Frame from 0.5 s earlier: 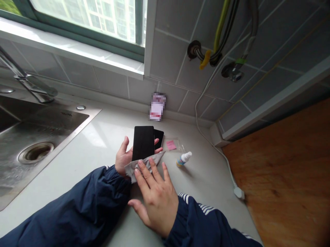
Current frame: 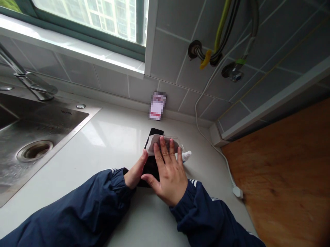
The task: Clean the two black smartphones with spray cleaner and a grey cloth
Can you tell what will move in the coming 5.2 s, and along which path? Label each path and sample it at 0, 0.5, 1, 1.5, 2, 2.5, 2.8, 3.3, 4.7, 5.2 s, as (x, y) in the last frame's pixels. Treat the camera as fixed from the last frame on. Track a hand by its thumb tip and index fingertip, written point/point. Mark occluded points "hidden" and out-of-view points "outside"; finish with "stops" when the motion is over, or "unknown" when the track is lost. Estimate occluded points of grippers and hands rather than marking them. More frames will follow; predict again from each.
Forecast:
black smartphone with square corners: (151, 162) (151, 163) (152, 161) (152, 149) (139, 145) (148, 154) (150, 161) (151, 164) (152, 149) (152, 166)
grey cloth: (159, 145) (159, 144) (160, 142) (154, 155) (143, 165) (149, 152) (159, 143) (159, 143) (150, 157) (159, 145)
left hand: (145, 148)/(158, 144) (146, 150)/(158, 145) (144, 148)/(160, 144) (139, 144)/(153, 149) (123, 134)/(147, 134) (138, 140)/(156, 140) (147, 148)/(161, 145) (144, 151)/(163, 147) (134, 140)/(163, 149) (145, 150)/(164, 145)
right hand: (141, 176)/(154, 144) (144, 172)/(157, 142) (147, 169)/(161, 140) (131, 196)/(139, 159) (125, 208)/(133, 169) (136, 185)/(147, 153) (145, 170)/(160, 142) (144, 172)/(156, 143) (128, 199)/(140, 158) (143, 173)/(157, 145)

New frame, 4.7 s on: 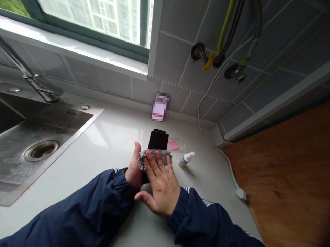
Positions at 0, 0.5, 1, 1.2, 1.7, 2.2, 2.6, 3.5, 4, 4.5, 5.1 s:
black smartphone with square corners: (156, 150) (156, 166) (155, 150) (151, 148) (144, 146) (152, 150) (152, 149) (144, 148) (146, 149) (154, 158) (161, 159)
grey cloth: (154, 158) (163, 145) (154, 158) (150, 163) (146, 165) (151, 159) (151, 156) (149, 179) (154, 194) stops
left hand: (139, 141)/(166, 150) (150, 150)/(168, 145) (137, 141)/(162, 149) (132, 137)/(159, 141) (130, 136)/(152, 136) (146, 146)/(155, 148) (150, 150)/(148, 150) (138, 141)/(153, 137) (138, 139)/(155, 137) (146, 143)/(162, 144) (153, 149)/(166, 144)
right hand: (133, 199)/(144, 158) (147, 173)/(161, 145) (131, 198)/(144, 159) (128, 203)/(140, 164) (129, 204)/(136, 170) (148, 183)/(144, 158) (152, 179)/(147, 156) (160, 183)/(150, 180) (162, 175)/(154, 184) (149, 185)/(148, 196) (155, 182)/(150, 184)

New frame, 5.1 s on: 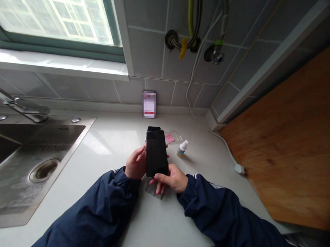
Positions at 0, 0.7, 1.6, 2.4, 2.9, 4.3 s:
black smartphone with square corners: (157, 153) (165, 147) (167, 147) (166, 145) stops
black smartphone with rounded corners: (153, 129) (153, 129) (153, 140) (145, 135) (147, 144) (150, 147)
left hand: (146, 146)/(159, 139) (152, 147)/(146, 136) (159, 145)/(144, 129) (150, 146)/(143, 133) (144, 150)/(147, 140) (143, 142)/(155, 142)
right hand: (153, 175)/(151, 178) (160, 161)/(159, 167) (162, 159)/(161, 164) (160, 156)/(161, 162) (159, 155)/(161, 158) (172, 158)/(166, 169)

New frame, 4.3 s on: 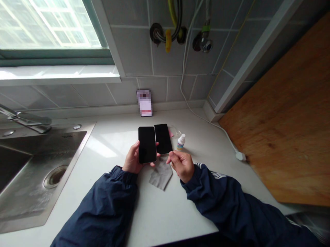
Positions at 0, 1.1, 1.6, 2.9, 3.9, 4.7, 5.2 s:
black smartphone with rounded corners: (147, 144) (147, 144) (147, 145) (149, 147) (149, 147) (156, 153) (158, 154)
small white spray bottle: (181, 142) (180, 142) (182, 143) (179, 151) (176, 149) (176, 150) (174, 153)
left hand: (141, 140)/(153, 139) (140, 140)/(151, 136) (138, 140)/(150, 135) (140, 141)/(154, 138) (139, 141)/(153, 137) (144, 146)/(162, 142) (148, 148)/(163, 144)
right hand: (170, 152)/(166, 163) (182, 136)/(181, 138) (184, 135)/(179, 140) (175, 144)/(176, 139) (174, 144)/(171, 135) (171, 151)/(167, 139) (168, 153)/(163, 143)

